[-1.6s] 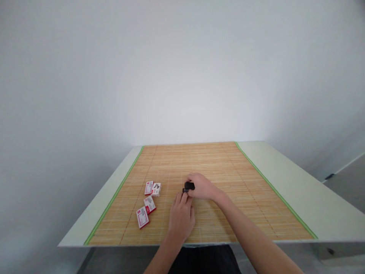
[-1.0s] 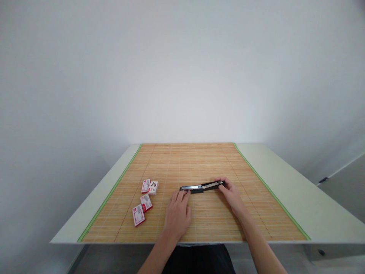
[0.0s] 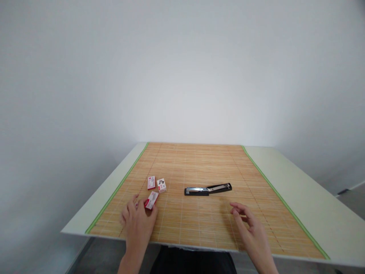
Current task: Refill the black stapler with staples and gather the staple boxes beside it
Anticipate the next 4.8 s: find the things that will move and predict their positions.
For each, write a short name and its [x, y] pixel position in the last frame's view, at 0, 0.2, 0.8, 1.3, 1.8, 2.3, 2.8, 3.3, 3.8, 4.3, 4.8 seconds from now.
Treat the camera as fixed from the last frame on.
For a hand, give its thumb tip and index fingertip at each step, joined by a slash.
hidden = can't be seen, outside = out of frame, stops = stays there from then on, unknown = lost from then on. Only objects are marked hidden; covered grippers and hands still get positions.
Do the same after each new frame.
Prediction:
red and white staple box: [152, 199] [183, 216] [202, 218] [204, 218] [204, 218] [194, 218] [204, 218] stops
red and white staple box: [146, 203] [137, 213] stops
silver strip of staples: hidden hidden hidden hidden hidden hidden [206, 218] [209, 219] [215, 217] [207, 221] [207, 221]
left hand: [151, 207]/[147, 203] [178, 225]/[180, 215] [197, 225]/[203, 215] [199, 229]/[203, 214] [192, 224]/[193, 214] [191, 225]/[193, 214] [191, 225]/[193, 214] [190, 227]/[192, 214] [190, 226]/[191, 214] [198, 227]/[198, 218] [198, 226]/[199, 216]
right hand: [234, 214]/[232, 208] [221, 219]/[217, 218] [219, 217]/[211, 220] [223, 214]/[216, 222] [211, 224]/[206, 211] [197, 219]/[196, 221] [211, 214]/[212, 217] [214, 223]/[211, 208] [215, 219]/[214, 217] [219, 226]/[217, 218] [217, 228]/[213, 215]

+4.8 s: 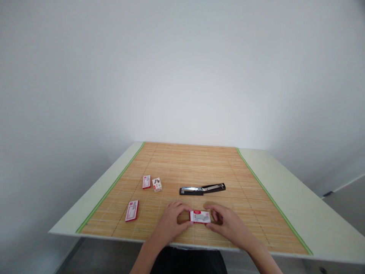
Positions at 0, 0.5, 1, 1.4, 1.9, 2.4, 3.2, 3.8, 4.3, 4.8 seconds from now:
black stapler: [202, 190] [202, 190] [202, 190] [202, 190] [202, 190] [210, 204] [210, 204] [211, 204] [192, 201] [209, 200]
silver strip of staples: [200, 218] [200, 218] [200, 218] [200, 218] [201, 216] [193, 201] [194, 203] [196, 202] hidden hidden
left hand: [192, 223]/[193, 213] [193, 223]/[193, 215] [192, 223]/[193, 216] [196, 223]/[193, 215] [184, 196]/[181, 187] [193, 210]/[191, 202] [193, 210]/[190, 203] [193, 209]/[190, 202] [193, 210]/[188, 205] [192, 208]/[192, 196]
right hand: [210, 225]/[206, 212] [207, 225]/[204, 216] [207, 224]/[204, 215] [208, 224]/[204, 215] [201, 218]/[199, 216] [197, 201]/[197, 201] [200, 204]/[200, 203] [230, 202]/[231, 193] [193, 202]/[194, 200] [207, 199]/[206, 192]

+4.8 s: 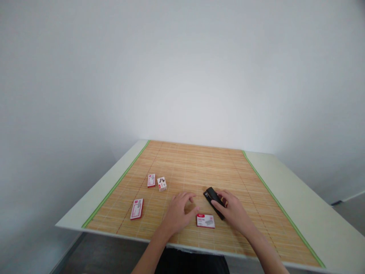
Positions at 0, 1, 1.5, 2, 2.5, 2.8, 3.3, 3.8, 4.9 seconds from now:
black stapler: [215, 202] [206, 208] stops
red and white staple box: [205, 221] [198, 214] [198, 214] [198, 214] hidden hidden hidden hidden hidden
red and white staple box: [151, 180] [151, 180] [151, 180] [153, 176] [199, 212] [200, 214] [201, 214] [201, 214] hidden
red and white staple box: [137, 209] [137, 209] [137, 209] [137, 209] [137, 209] [137, 209] [137, 209] [196, 212] [199, 213]
small white patterned staple box: [162, 183] [162, 183] [162, 183] [162, 183] [162, 183] [162, 183] [162, 183] [162, 183] [180, 190]
left hand: [198, 210]/[198, 197] [204, 231]/[201, 207] [155, 182]/[153, 172] [160, 181]/[156, 171] [201, 227]/[202, 206] [205, 231]/[205, 207] [137, 221]/[138, 197] [205, 229]/[202, 205] [180, 185]/[181, 186]
right hand: [213, 201]/[212, 195] [208, 207]/[205, 206] [212, 207]/[209, 201] [209, 208]/[207, 203] [209, 208]/[207, 204] [209, 209]/[207, 204] [212, 208]/[210, 201] [210, 210]/[208, 203] [215, 215]/[212, 205]

